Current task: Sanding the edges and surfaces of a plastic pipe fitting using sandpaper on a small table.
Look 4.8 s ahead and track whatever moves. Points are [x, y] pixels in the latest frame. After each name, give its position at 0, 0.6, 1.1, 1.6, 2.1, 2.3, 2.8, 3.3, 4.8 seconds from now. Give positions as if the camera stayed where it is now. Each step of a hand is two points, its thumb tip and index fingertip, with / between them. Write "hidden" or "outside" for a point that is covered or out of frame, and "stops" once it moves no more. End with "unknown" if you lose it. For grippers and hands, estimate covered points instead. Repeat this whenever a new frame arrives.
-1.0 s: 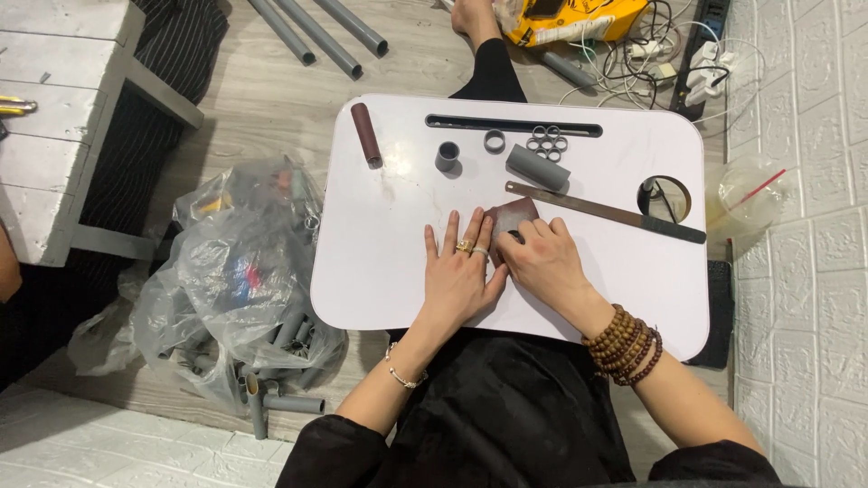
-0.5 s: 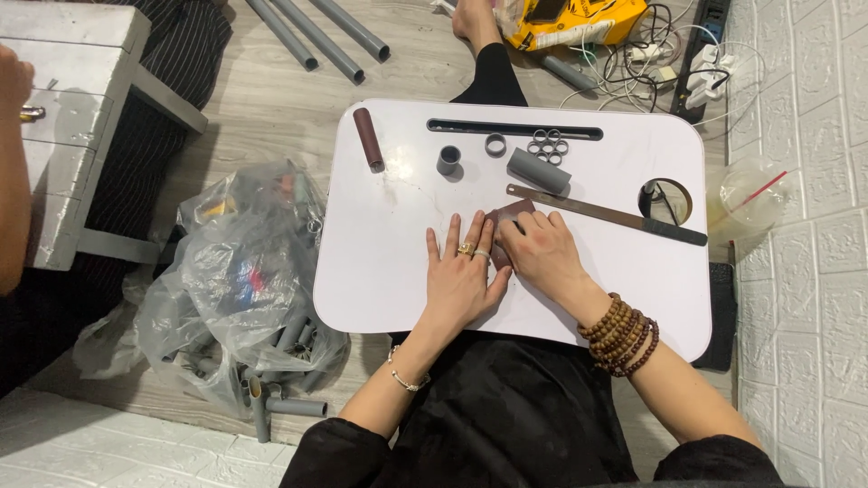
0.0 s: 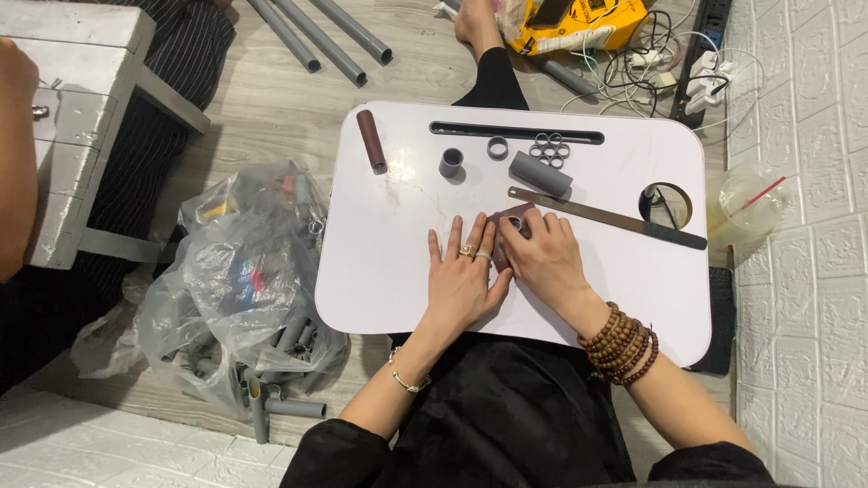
small gray plastic pipe ring: [515, 224] [519, 238] [523, 249] [519, 231] [523, 244] [523, 245] [524, 245] [521, 233] [522, 236]
right hand: [502, 233]/[505, 222] [510, 238]/[509, 222] [514, 256]/[507, 242] [506, 242]/[505, 229] [512, 257]/[505, 238] [514, 256]/[504, 238] [515, 256]/[505, 239] [512, 241]/[503, 228] [510, 251]/[506, 231]

